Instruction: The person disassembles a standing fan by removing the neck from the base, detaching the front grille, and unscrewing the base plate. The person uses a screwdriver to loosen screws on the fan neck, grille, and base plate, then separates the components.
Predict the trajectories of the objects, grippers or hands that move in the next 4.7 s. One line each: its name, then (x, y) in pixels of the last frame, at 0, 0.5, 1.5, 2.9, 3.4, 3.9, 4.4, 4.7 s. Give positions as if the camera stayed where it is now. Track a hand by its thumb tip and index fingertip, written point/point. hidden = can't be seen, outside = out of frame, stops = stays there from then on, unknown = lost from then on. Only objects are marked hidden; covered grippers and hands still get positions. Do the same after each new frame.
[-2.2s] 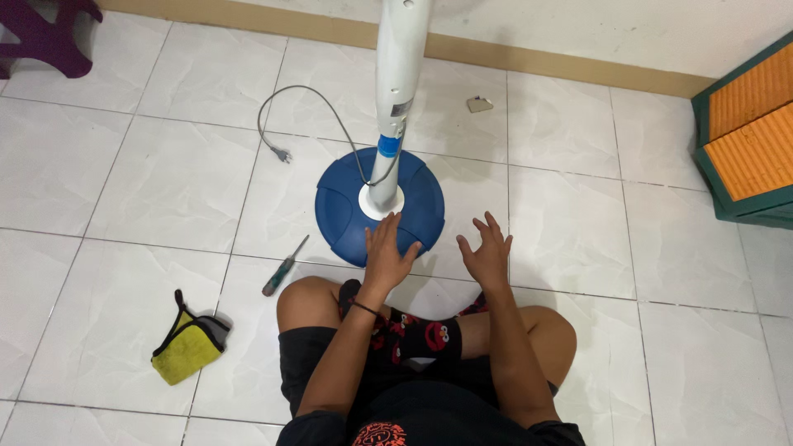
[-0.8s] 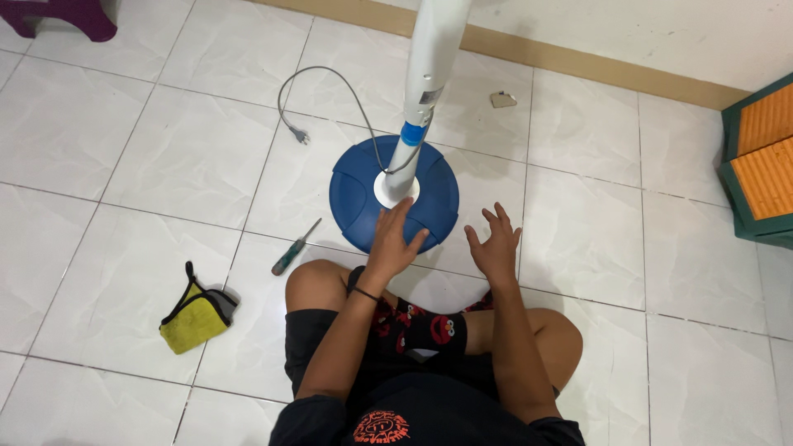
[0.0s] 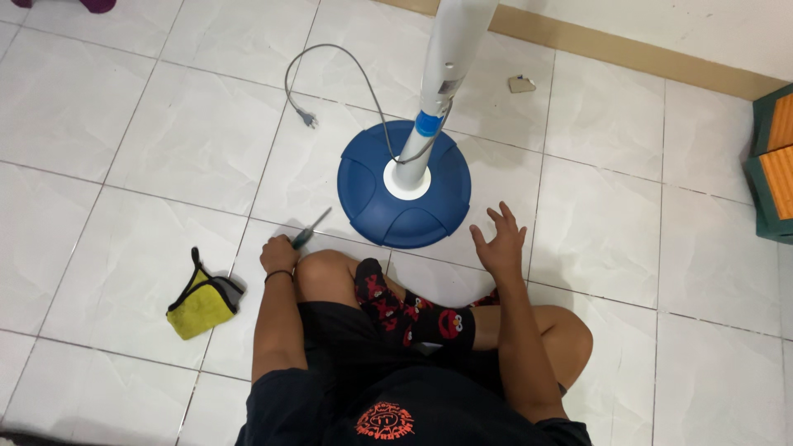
green-handled screwdriver: (305, 234) (385, 211) (480, 188) (469, 172) (473, 169) (481, 168) (481, 169) (491, 165)
white fan head with neck and cord: (458, 31) (458, 31) (458, 31) (452, 15) stops
left hand: (291, 248)/(289, 245) (389, 234)/(378, 219) (414, 136)/(410, 132) (397, 37)/(447, 60) stops
right hand: (471, 228)/(489, 210) (420, 237)/(425, 219) (474, 209)/(465, 205) (473, 183)/(449, 186) (462, 185)/(460, 169) (472, 188)/(489, 174) (485, 186)/(491, 177) (478, 190)/(501, 180)

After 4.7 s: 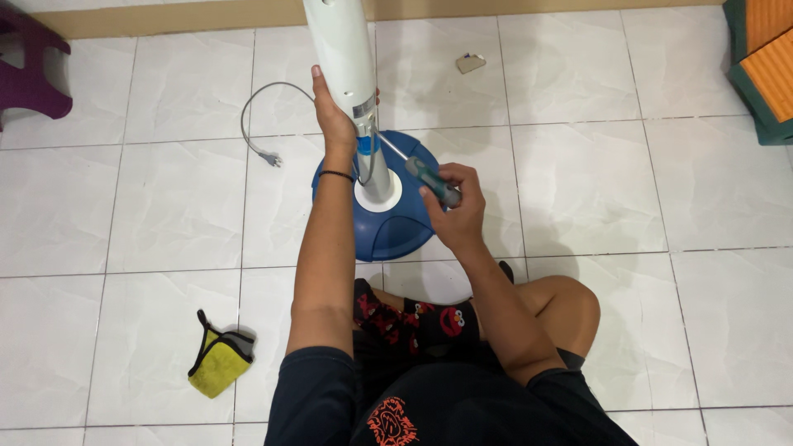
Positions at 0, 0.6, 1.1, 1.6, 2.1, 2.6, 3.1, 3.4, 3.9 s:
green-handled screwdriver: (415, 166) (417, 167) (417, 164) (410, 153) (398, 156) stops
white fan head with neck and cord: (341, 37) (342, 37) (342, 29) outside stops
left hand: (312, 69)/(363, 75) (315, 68)/(364, 76) (317, 68)/(363, 72) (327, 56)/(366, 67) stops
right hand: (425, 188)/(443, 172) (426, 192)/(446, 178) (427, 180)/(441, 171) (434, 161)/(438, 152) (421, 165)/(429, 150) (427, 163)/(436, 147) (433, 162)/(431, 162) (419, 173)/(428, 157) (427, 169)/(434, 159)

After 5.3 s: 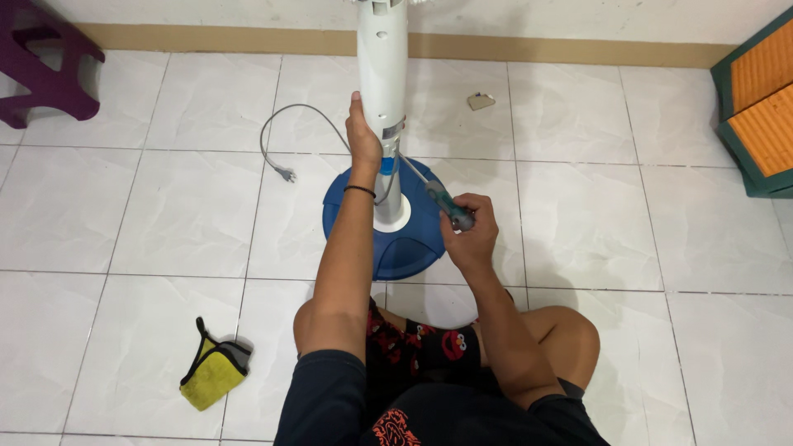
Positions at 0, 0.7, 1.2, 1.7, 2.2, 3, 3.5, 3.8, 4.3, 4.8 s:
green-handled screwdriver: (434, 190) (462, 220) (472, 248) (465, 245) (474, 235) (474, 235) (474, 235) (477, 246) (461, 207) (453, 201)
white fan head with neck and cord: (383, 56) (381, 63) (378, 65) (389, 59) (392, 59) (381, 61) (376, 63) (381, 71) (388, 80) (391, 80)
left hand: (353, 93)/(390, 103) (352, 99)/(391, 106) (351, 98)/(393, 108) (355, 95)/(391, 107) (416, 126)/(392, 102) (410, 120)/(391, 104) (406, 124)/(386, 103) (401, 122)/(388, 103) (378, 169)/(373, 140) (393, 151)/(372, 101)
right hand: (443, 211)/(458, 201) (472, 231)/(482, 231) (468, 259)/(481, 256) (438, 249)/(464, 235) (372, 166)/(385, 140) (371, 173)/(380, 152) (427, 207)/(445, 189) (463, 273)/(482, 266) (459, 238)/(463, 226) (444, 227)/(451, 218)

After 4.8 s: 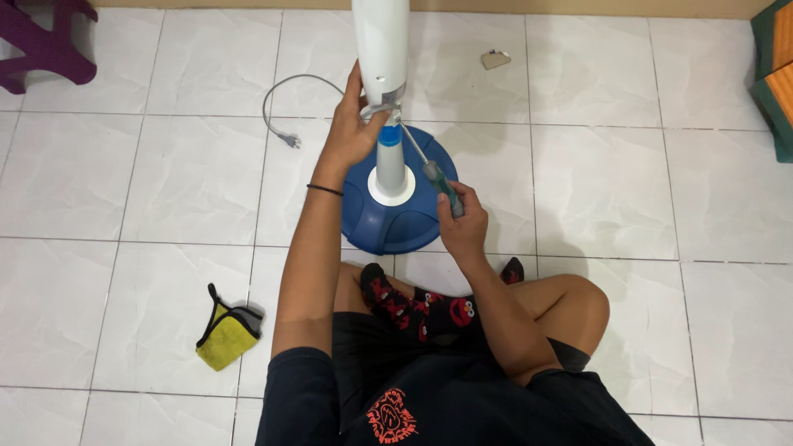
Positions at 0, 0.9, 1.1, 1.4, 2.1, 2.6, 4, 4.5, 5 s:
left hand: (385, 112)/(361, 54) (395, 120)/(371, 71) (394, 120)/(369, 69) (394, 121)/(367, 71) (405, 125)/(377, 70) (413, 85)/(392, 63) stops
right hand: (440, 195)/(448, 184) (444, 183)/(459, 170) (430, 190)/(439, 178) (437, 190)/(457, 173) (445, 182)/(459, 173) (442, 185)/(456, 175) (446, 192)/(472, 174) (463, 185)/(482, 166) (454, 186)/(482, 163)

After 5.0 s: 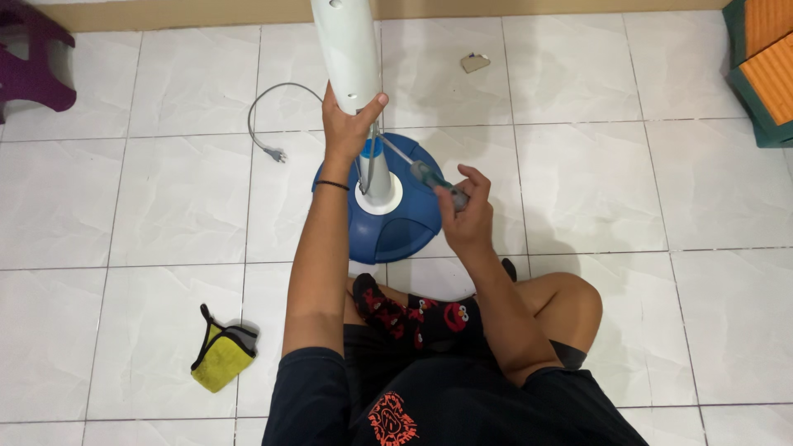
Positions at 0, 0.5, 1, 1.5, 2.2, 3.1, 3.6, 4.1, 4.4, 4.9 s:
green-handled screwdriver: (420, 171) (419, 169) (406, 167) (409, 166) (410, 174) (466, 218) (457, 236) stops
white fan head with neck and cord: (347, 37) (343, 31) (349, 13) (346, 14) (347, 16) (348, 26) (351, 29) (352, 29) (352, 20) (345, 19)
right hand: (437, 190)/(463, 166) (441, 185)/(460, 163) (432, 183)/(446, 169) (442, 181)/(451, 162) (426, 193)/(441, 178) (464, 232)/(479, 224) (358, 157)/(374, 119) stops

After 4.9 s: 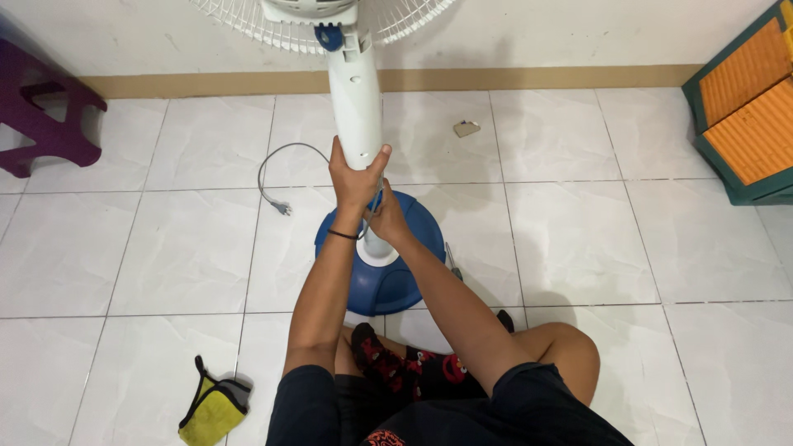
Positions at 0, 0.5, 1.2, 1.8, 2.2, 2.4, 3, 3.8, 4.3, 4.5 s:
white fan head with neck and cord: (354, 93) (327, 46) (496, 154) (503, 218) (493, 253) (492, 256) stops
left hand: (387, 148)/(363, 142) (369, 105)/(363, 101) (471, 236)/(450, 206) (454, 267)/(435, 239) (445, 294)/(430, 260) (449, 301)/(429, 257) (419, 309)/(414, 274) (429, 308)/(420, 276) stops
right hand: (358, 208)/(372, 176) (358, 207)/(369, 189) (478, 143)/(490, 118) (500, 204)/(516, 198) (492, 239)/(504, 236) (490, 243)/(501, 241) (496, 247)/(508, 248) (499, 243)/(507, 250) (499, 240)/(504, 256) (503, 264)/(504, 269)

